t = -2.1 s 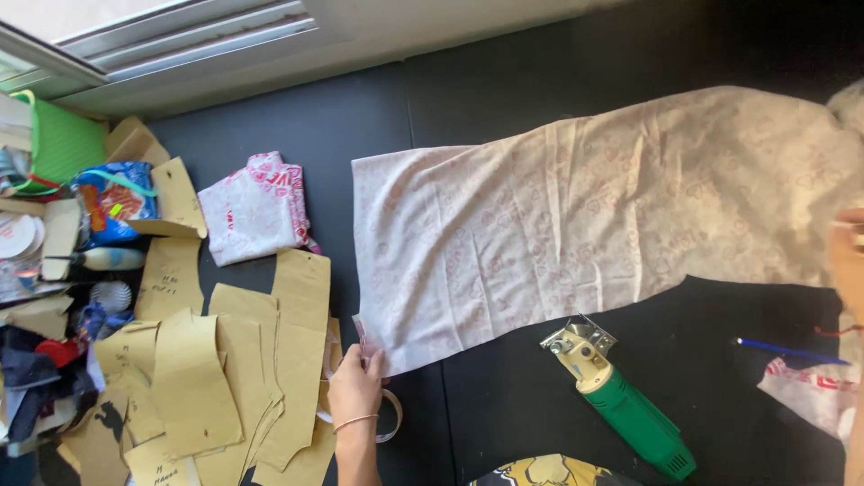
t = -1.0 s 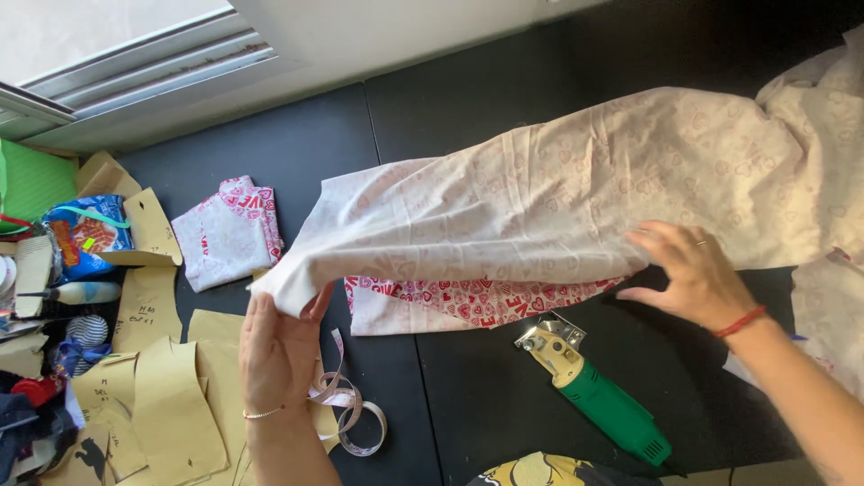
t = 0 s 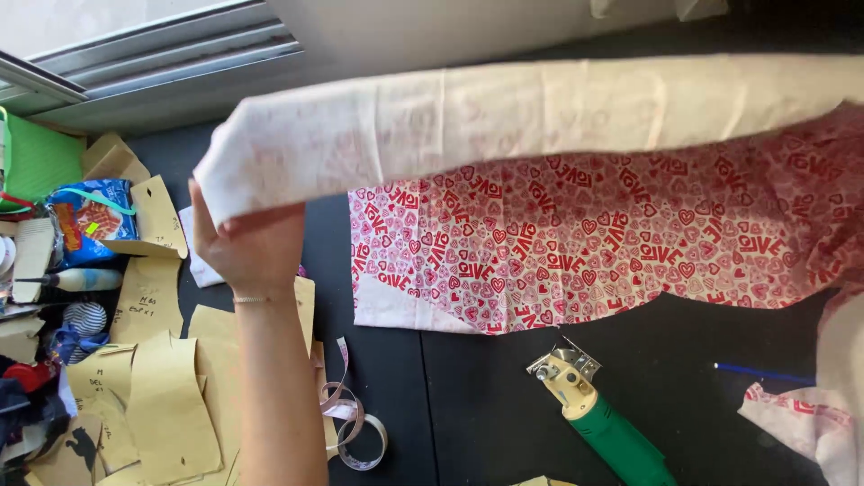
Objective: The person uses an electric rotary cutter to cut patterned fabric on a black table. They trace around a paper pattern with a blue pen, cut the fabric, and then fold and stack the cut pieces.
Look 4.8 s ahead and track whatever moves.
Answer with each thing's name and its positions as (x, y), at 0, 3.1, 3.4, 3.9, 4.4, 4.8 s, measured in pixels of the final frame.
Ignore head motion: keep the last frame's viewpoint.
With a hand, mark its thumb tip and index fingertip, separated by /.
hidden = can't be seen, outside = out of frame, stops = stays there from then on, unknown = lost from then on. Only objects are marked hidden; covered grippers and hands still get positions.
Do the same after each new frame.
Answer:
long white fabric with red heart print: (553, 182) (559, 224) (540, 235) (516, 240) (540, 235) (541, 232)
left hand: (194, 185)/(220, 145) (343, 333)/(350, 330) (386, 301)/(391, 299) (371, 339)/(377, 339) (344, 378)/(352, 391) (505, 250)/(501, 217)

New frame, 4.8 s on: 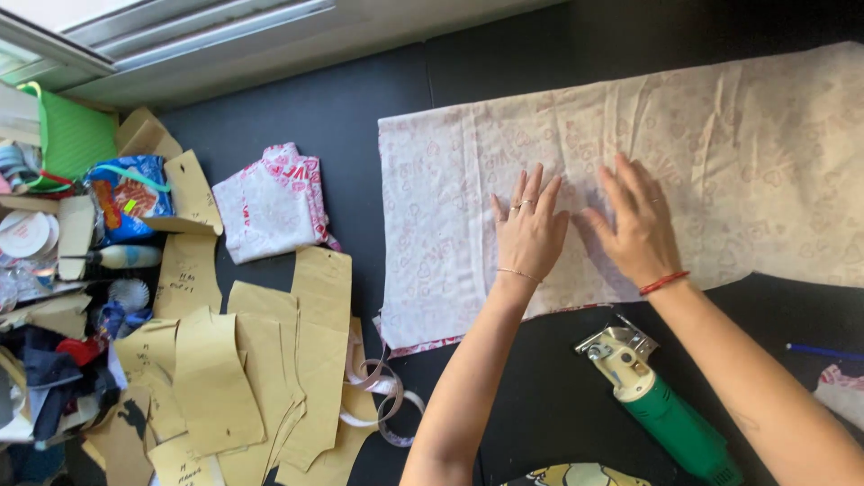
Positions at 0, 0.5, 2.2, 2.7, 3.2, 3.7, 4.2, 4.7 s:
long white fabric with red heart print: (607, 196) (475, 260) (475, 260) (475, 260) (475, 260) (475, 260) (475, 260) (571, 224)
blue pen: (826, 352) hidden hidden hidden (644, 310) (490, 422) (506, 410) (700, 332)
tan paper pattern, size L back bodice: (216, 382) (216, 382) (216, 382) (216, 382) (238, 389) (344, 363) (397, 362) (276, 385)
left hand: (559, 218)/(556, 181) (508, 138)/(493, 103) (376, 445)/(360, 430) (310, 421)/(281, 414) (190, 484)/(171, 471) (303, 450)/(288, 427) (364, 416)/(348, 406) (417, 377)/(411, 379)
right hand: (583, 211)/(595, 172) (712, 149)/(758, 117) unknown

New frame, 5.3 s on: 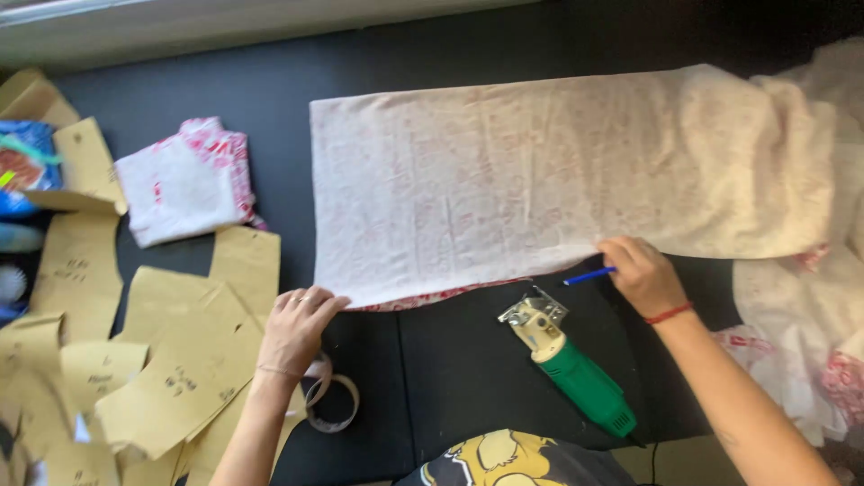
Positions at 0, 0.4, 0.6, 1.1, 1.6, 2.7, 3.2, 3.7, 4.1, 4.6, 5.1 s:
long white fabric with red heart print: (547, 182) (559, 188) (551, 192) (492, 198) (479, 179) (487, 171) stops
blue pen: (590, 275) (615, 274) (612, 278) (639, 214) (608, 133) (480, 191) (447, 303) (418, 313) (488, 189) (485, 208) (483, 206)
tan paper pattern, size L back bodice: (186, 378) (186, 378) (186, 378) (186, 378) (186, 378) (186, 378) (186, 378) (238, 308) (397, 188) (408, 196) (405, 195)
left hand: (335, 310)/(343, 305) (307, 323)/(342, 311) (316, 335)/(340, 329) (284, 278)/(296, 274) (280, 158)/(287, 162) (351, 215)/(308, 190) (261, 353)/(217, 343) (182, 394)/(176, 378) (328, 252)/(332, 242) (339, 245)/(335, 239) (344, 245)/(335, 258)
right hand: (611, 255)/(600, 246) (636, 253)/(621, 246) (635, 261)/(618, 252) (640, 208)/(618, 202) (594, 141)/(593, 137) (465, 199)/(460, 154) (423, 304)/(419, 271) (391, 324)/(382, 282) (453, 198)/(475, 161) (468, 211)/(485, 198) (466, 214)/(481, 199)

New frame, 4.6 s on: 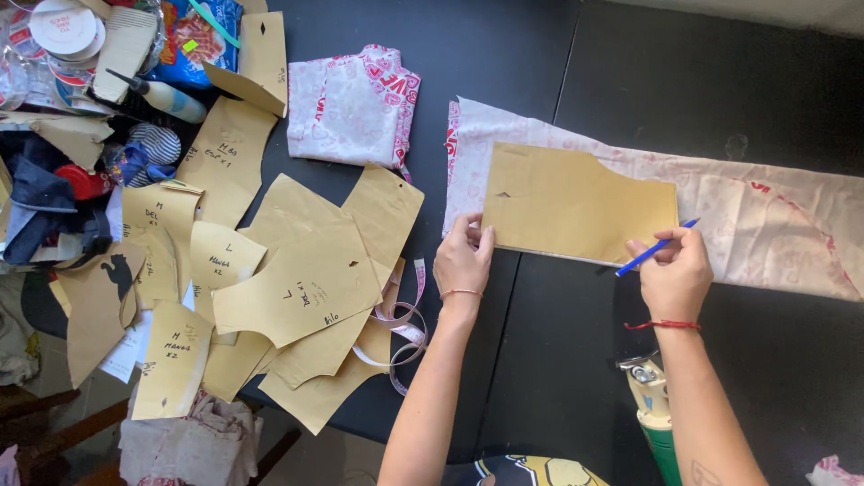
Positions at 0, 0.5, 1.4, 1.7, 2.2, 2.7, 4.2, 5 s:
blue pen: (656, 248) (660, 248) (662, 250) (662, 247) (667, 248) (564, 141) (720, 226) (676, 314)
left hand: (488, 230)/(484, 222) (490, 230)/(475, 239) (467, 217)/(467, 205) (532, 232)/(552, 224) (579, 251)/(585, 216) (569, 222)/(538, 163) (650, 238)/(665, 226) (637, 238)/(666, 217)
right hand: (632, 243)/(661, 238) (632, 247)/(662, 240) (633, 245)/(664, 239) (633, 246)/(663, 240) (632, 252)/(670, 237) (537, 142)/(540, 130) (707, 213)/(707, 205) (668, 295)/(662, 292)

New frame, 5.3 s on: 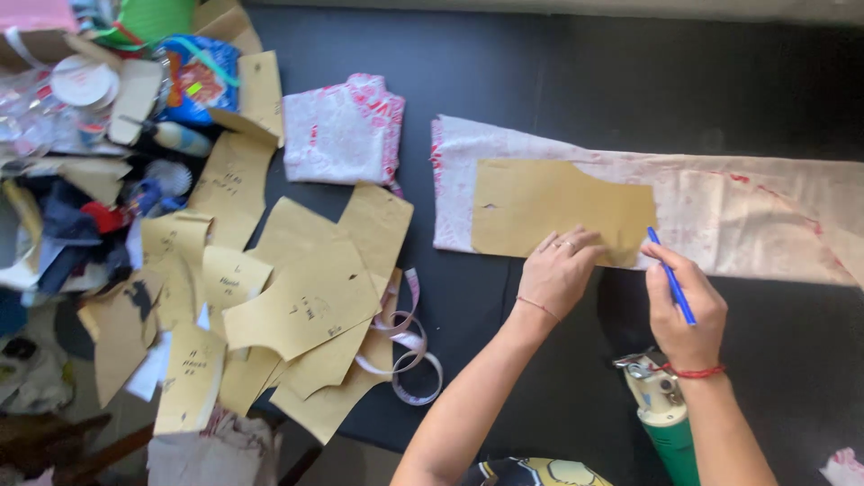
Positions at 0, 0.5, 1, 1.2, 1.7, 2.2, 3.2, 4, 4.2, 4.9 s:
blue pen: (671, 275) (574, 273) (584, 265) (586, 266) (581, 268) (563, 262) (525, 248) (502, 204) (495, 213) (497, 199)
tan paper pattern, size L front bodice: (305, 300) (305, 300) (287, 305) (311, 273) (343, 263) (581, 287) (530, 356) stops
curled white and pink measuring tape: (408, 344) (408, 344) (408, 344) (408, 344) (408, 344) (408, 344) (412, 319) stops
left hand: (589, 258)/(603, 252) (378, 301)/(319, 285) (320, 321)/(302, 288) (303, 335)/(296, 295) (329, 321)/(320, 295) (443, 331)/(451, 326) (393, 291)/(397, 293) (438, 198)/(429, 194) stops
right hand: (658, 265)/(651, 247) (558, 276)/(555, 245) (566, 271)/(561, 246) (565, 271)/(561, 246) (561, 281)/(559, 249) (644, 306)/(642, 269) (507, 259)/(494, 241) (485, 213)/(472, 201) (484, 217)/(466, 207) (465, 204)/(470, 198)

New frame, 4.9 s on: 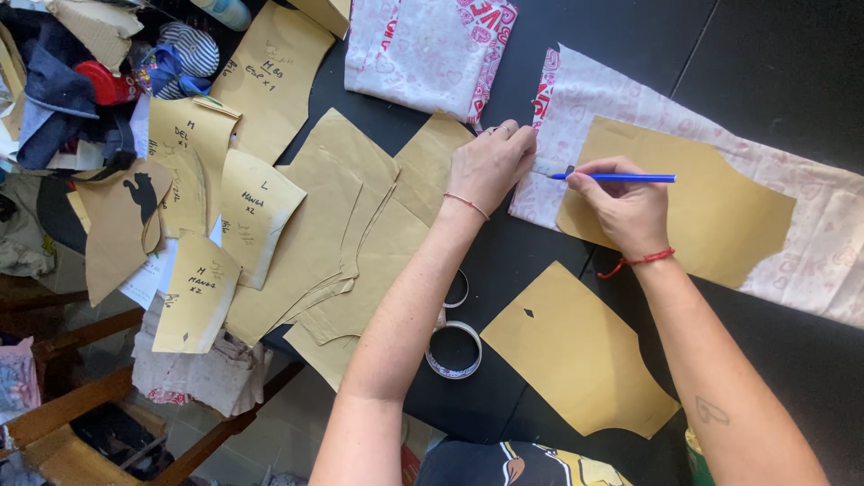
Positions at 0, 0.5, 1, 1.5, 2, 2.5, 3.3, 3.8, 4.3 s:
blue pen: (614, 177) (630, 180) (603, 297) (592, 324) (719, 230) (677, 142) (578, 161) (606, 88) outside
tan paper pattern, size L front bodice: (578, 352) (578, 352) (561, 360) (556, 383) (644, 247) (642, 197) stops
curled white and pink measuring tape: (451, 290) (450, 290) (428, 266) stops
left hand: (528, 151)/(522, 152) (519, 146)/(514, 146) (487, 233)/(491, 220) (504, 305)/(510, 297) (528, 267)/(533, 257) (629, 263)/(609, 212) (622, 255)/(609, 219) (620, 254)/(609, 213) (641, 267)/(666, 218)
right hand: (570, 174)/(577, 167) (586, 169)/(590, 163) (596, 316)/(588, 292) (566, 339)/(571, 318) (681, 229)/(695, 201) (649, 156)/(650, 123) (547, 190)/(537, 192) (571, 120)/(563, 122) outside/(837, 268)

